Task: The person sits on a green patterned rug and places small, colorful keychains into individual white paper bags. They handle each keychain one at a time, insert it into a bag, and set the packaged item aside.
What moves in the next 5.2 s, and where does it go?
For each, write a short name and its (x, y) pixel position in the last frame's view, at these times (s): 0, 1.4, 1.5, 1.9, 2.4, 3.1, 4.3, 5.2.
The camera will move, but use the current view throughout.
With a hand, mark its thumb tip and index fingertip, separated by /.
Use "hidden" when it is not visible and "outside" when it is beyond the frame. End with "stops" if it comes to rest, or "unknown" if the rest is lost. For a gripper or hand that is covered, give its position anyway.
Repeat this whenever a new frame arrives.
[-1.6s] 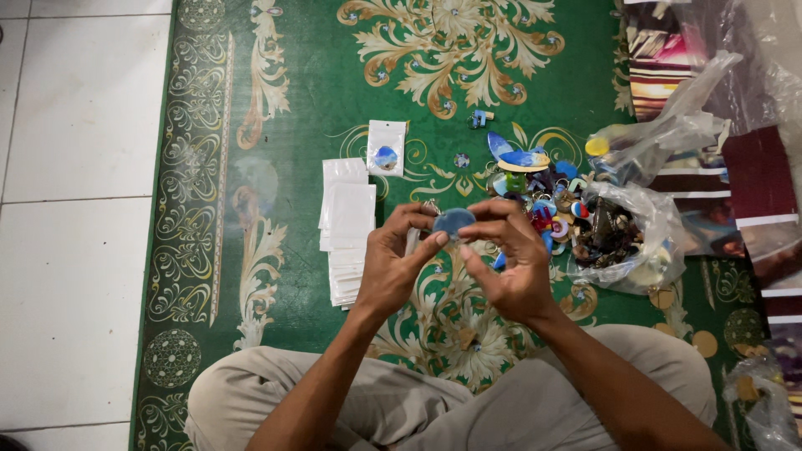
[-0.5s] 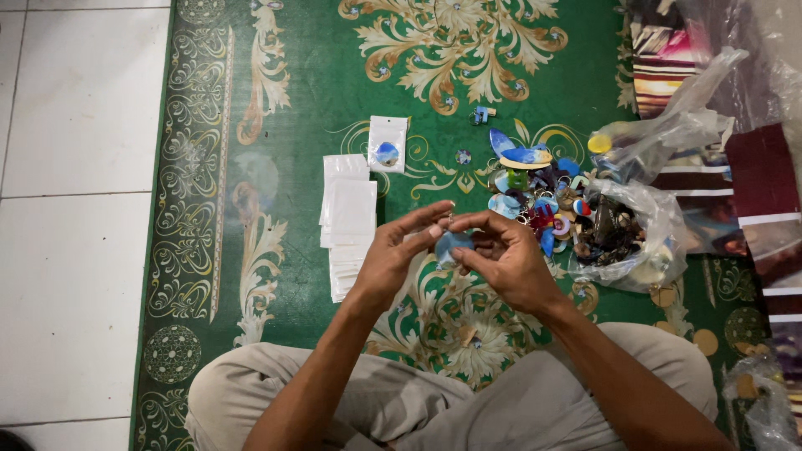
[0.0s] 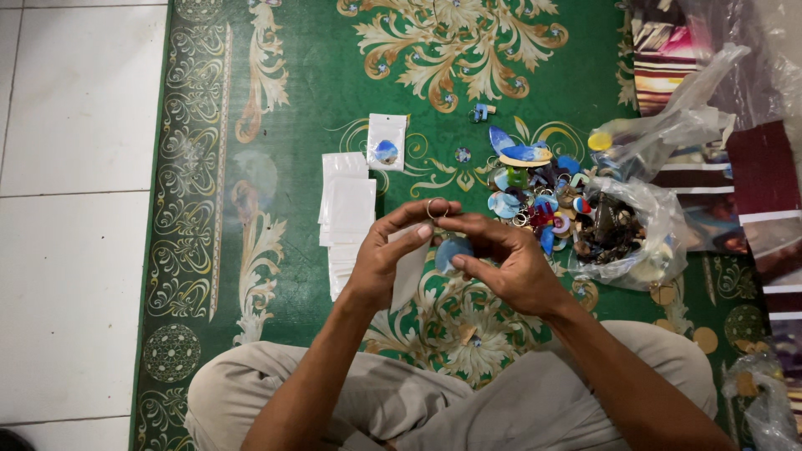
round blue keychain: (452, 253) (465, 217) (464, 218) (463, 221) (450, 226) stops
white bag with clear front: (410, 269) (424, 239) stops
left hand: (433, 227)/(445, 200) (457, 249)/(435, 192) (457, 247)/(440, 197) (461, 244)/(437, 200) (463, 256)/(443, 201) (461, 248)/(459, 225) (463, 248)/(432, 199) (467, 271)/(427, 184)
right hand: (451, 258)/(440, 218) (465, 232)/(476, 182) (463, 233)/(473, 184) (471, 226)/(457, 200) (464, 226)/(467, 210) (467, 229)/(481, 221) (459, 230)/(468, 228) (469, 229)/(460, 226)

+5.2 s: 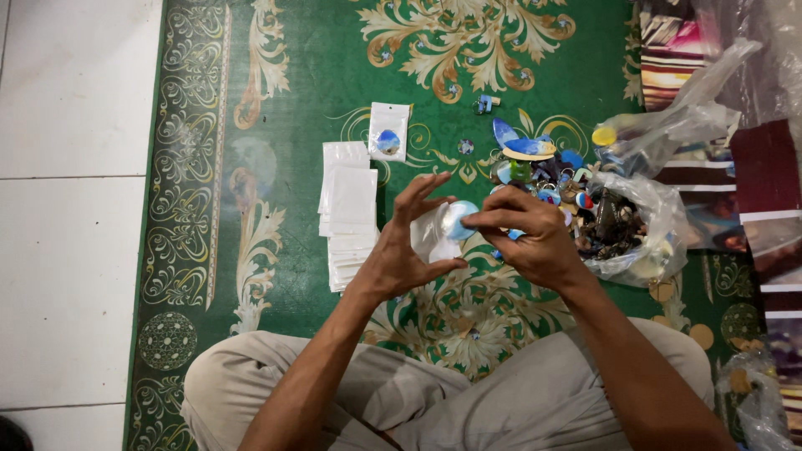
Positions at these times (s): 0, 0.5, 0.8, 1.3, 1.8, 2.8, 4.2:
round blue keychain: (460, 219) (465, 224) (433, 239) (437, 233) (435, 239) (432, 226) (421, 206)
white bag with clear front: (432, 234) (435, 235) (438, 236) (441, 233) (440, 236) (445, 218) (425, 213)
left hand: (470, 263)/(433, 174) (471, 260)/(437, 176) (475, 262)/(441, 180) (467, 248)/(445, 190) (476, 245)/(442, 199) (438, 243)/(436, 213) (428, 214)/(429, 198)
right hand: (474, 221)/(465, 218) (477, 222)/(467, 226) (471, 227)/(458, 228) (466, 224)/(469, 214) (454, 224)/(457, 215) (482, 202)/(480, 199) (433, 238)/(423, 252)

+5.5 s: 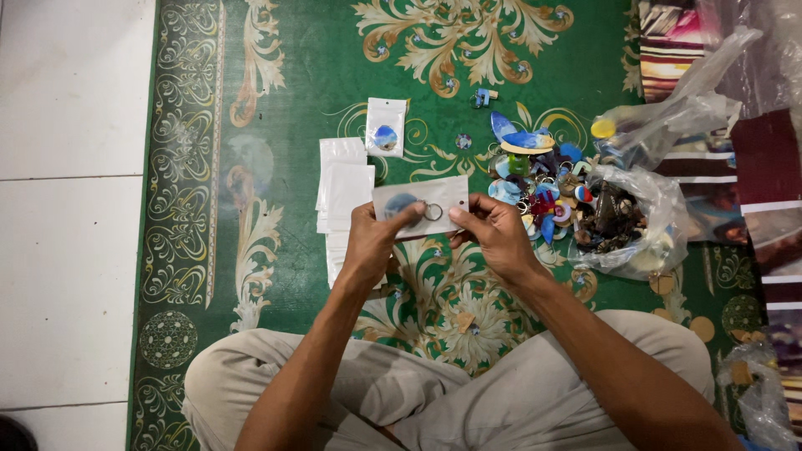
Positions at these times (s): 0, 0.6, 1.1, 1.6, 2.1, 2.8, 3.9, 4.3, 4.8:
round blue keychain: (402, 207) (420, 227) (431, 223) (434, 209) (439, 205) (446, 206) (441, 213) (432, 249) (435, 237)
white bag with clear front: (421, 207) (435, 214) (441, 208) (448, 195) (456, 193) (466, 209) (457, 200) (438, 234) (440, 226)
left hand: (430, 207)/(419, 210) (429, 213)/(426, 208) (425, 211)/(424, 205) (435, 228)/(430, 206) (443, 225)/(429, 207) (436, 221)/(430, 197) (442, 232)/(431, 204) (435, 212)/(437, 210) (428, 207)/(427, 203)
right hand: (450, 212)/(450, 213) (446, 223)/(444, 222) (445, 220)/(445, 220) (452, 221)/(454, 209) (456, 219)/(459, 207) (462, 203)/(464, 201) (468, 194)/(472, 192) (450, 219)/(449, 212) (450, 211)/(453, 207)

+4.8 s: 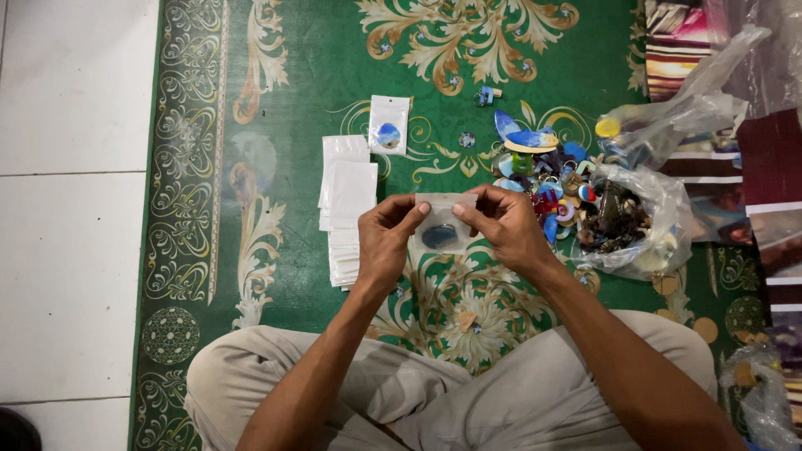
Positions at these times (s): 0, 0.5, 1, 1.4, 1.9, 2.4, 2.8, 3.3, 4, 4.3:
round blue keychain: (439, 236) (442, 236) (442, 236) (438, 226) (439, 240) (434, 241) (442, 215) (437, 210) (414, 206) (416, 230)
white bag with clear front: (444, 224) (445, 225) (447, 225) (440, 214) (441, 224) (431, 222) (448, 195) (446, 192) (423, 211) (419, 236)
left hand: (432, 205)/(431, 201) (441, 211)/(438, 204) (446, 218)/(444, 212) (429, 205)/(431, 204) (421, 200)/(426, 202) (413, 194)/(424, 203) (444, 224)/(440, 212) (433, 215)/(430, 206) (417, 204)/(416, 189) (422, 217)/(407, 202)
right hand: (454, 209)/(456, 206) (454, 210)/(457, 212) (451, 216)/(451, 216) (455, 204)/(457, 207) (459, 199)/(462, 203) (443, 213)/(445, 219) (465, 189)/(464, 196) (454, 212)/(456, 201) (427, 245)/(427, 249) (432, 234)/(429, 202)

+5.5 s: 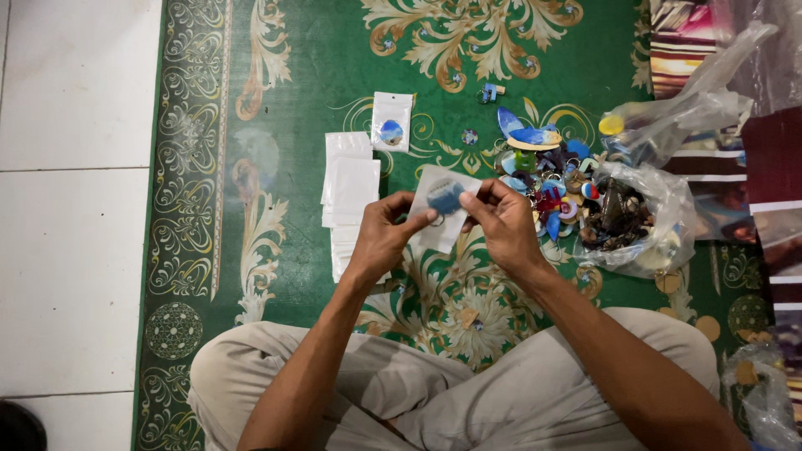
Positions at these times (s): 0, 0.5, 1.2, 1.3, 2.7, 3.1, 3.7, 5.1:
round blue keychain: (445, 198) (440, 196) (443, 197) (443, 196) (449, 202) (441, 197) (442, 202) (427, 218)
white bag with clear front: (441, 208) (436, 207) (440, 207) (440, 206) (445, 211) (433, 211) (431, 213) (422, 199)
left hand: (439, 210)/(435, 209) (437, 209)/(435, 201) (423, 202)/(428, 203) (424, 201)/(429, 202) (435, 208)/(435, 206) (428, 210)/(420, 198) (432, 210)/(426, 196) (399, 190)/(399, 193)
right hand: (460, 196)/(463, 202) (458, 197)/(461, 202) (458, 203)/(465, 198) (457, 205)/(464, 198) (458, 194)/(461, 195) (452, 208)/(454, 202) (448, 223)/(454, 200) (436, 231)/(431, 227)

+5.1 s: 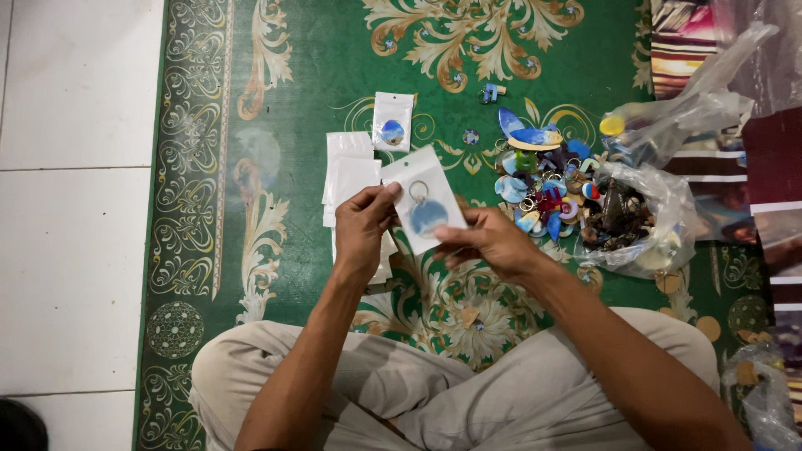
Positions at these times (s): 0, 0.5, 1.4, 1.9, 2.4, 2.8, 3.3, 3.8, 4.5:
round blue keychain: (429, 218) (429, 219) (435, 198) (430, 223) (428, 150) (427, 124) (431, 129) (429, 119) (429, 119)
white bag with clear front: (424, 199) (426, 200) (437, 180) (431, 218) (433, 138) (429, 117) (430, 121) (432, 110) (432, 110)
left hand: (400, 190)/(400, 193) (433, 209)/(429, 204) (424, 200)/(422, 197) (427, 223)/(425, 231) (443, 227)/(437, 230) (468, 256)/(459, 257) (483, 250)/(470, 246) (422, 198)/(411, 197) (381, 202)/(356, 166)
right hand: (438, 231)/(433, 227) (436, 238)/(432, 236) (447, 208)/(437, 216) (438, 220)/(439, 234) (435, 157)/(435, 158) (434, 132)/(436, 136) (421, 140)/(460, 120) (389, 157)/(399, 119) (370, 177)/(384, 172)

